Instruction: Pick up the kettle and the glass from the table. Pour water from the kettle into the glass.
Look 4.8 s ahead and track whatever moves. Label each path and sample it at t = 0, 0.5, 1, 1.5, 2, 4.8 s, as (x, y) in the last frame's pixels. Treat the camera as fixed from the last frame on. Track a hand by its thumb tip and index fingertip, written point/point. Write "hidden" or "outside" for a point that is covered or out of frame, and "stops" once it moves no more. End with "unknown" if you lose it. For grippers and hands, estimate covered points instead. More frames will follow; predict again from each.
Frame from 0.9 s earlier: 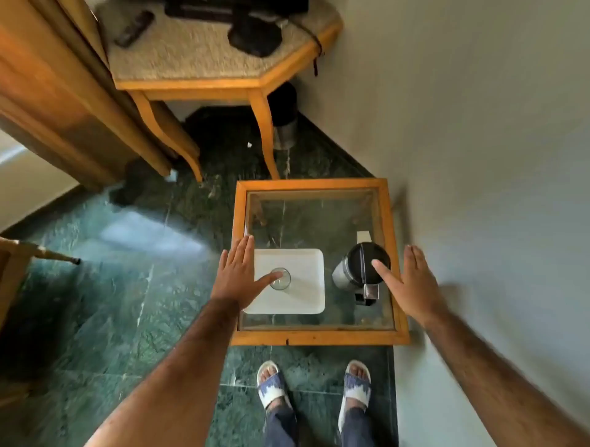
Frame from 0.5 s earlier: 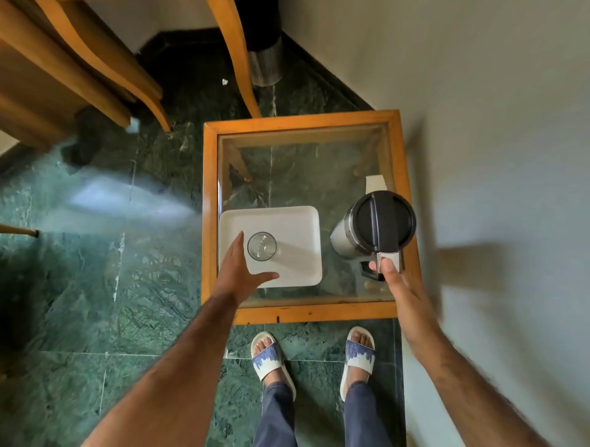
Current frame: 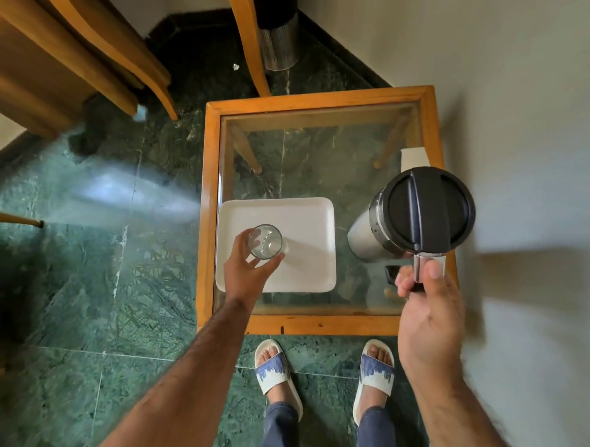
steel kettle with black lid: (412, 218) (432, 219) hidden hidden hidden hidden
clear drinking glass: (265, 242) (254, 237) (232, 111) hidden hidden hidden
left hand: (283, 257)/(260, 234) (274, 254)/(254, 225) (297, 179)/(242, 98) unknown
right hand: (432, 262)/(413, 285) (488, 246)/(467, 265) unknown

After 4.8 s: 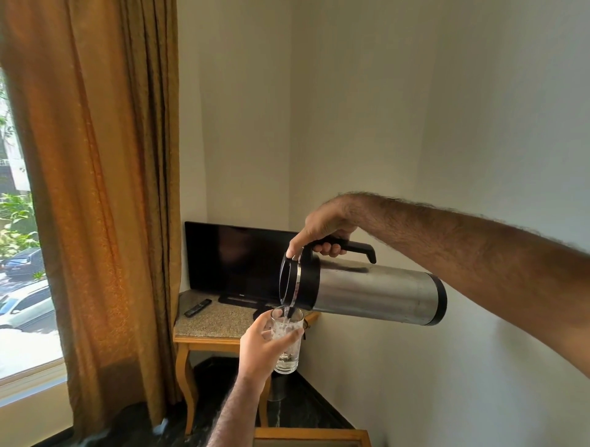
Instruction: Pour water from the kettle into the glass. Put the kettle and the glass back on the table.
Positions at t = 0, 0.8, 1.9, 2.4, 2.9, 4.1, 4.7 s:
steel kettle with black lid: (361, 288) (363, 301) (344, 367) (346, 446) outside outside outside
clear drinking glass: (287, 340) (285, 341) (284, 372) outside outside outside outside
left hand: (300, 335)/(286, 318) (299, 335)/(284, 317) (300, 378)/(281, 357) outside outside outside outside
right hand: (293, 259)/(305, 256) (301, 256)/(328, 251) (375, 342)/(374, 361) outside outside outside outside

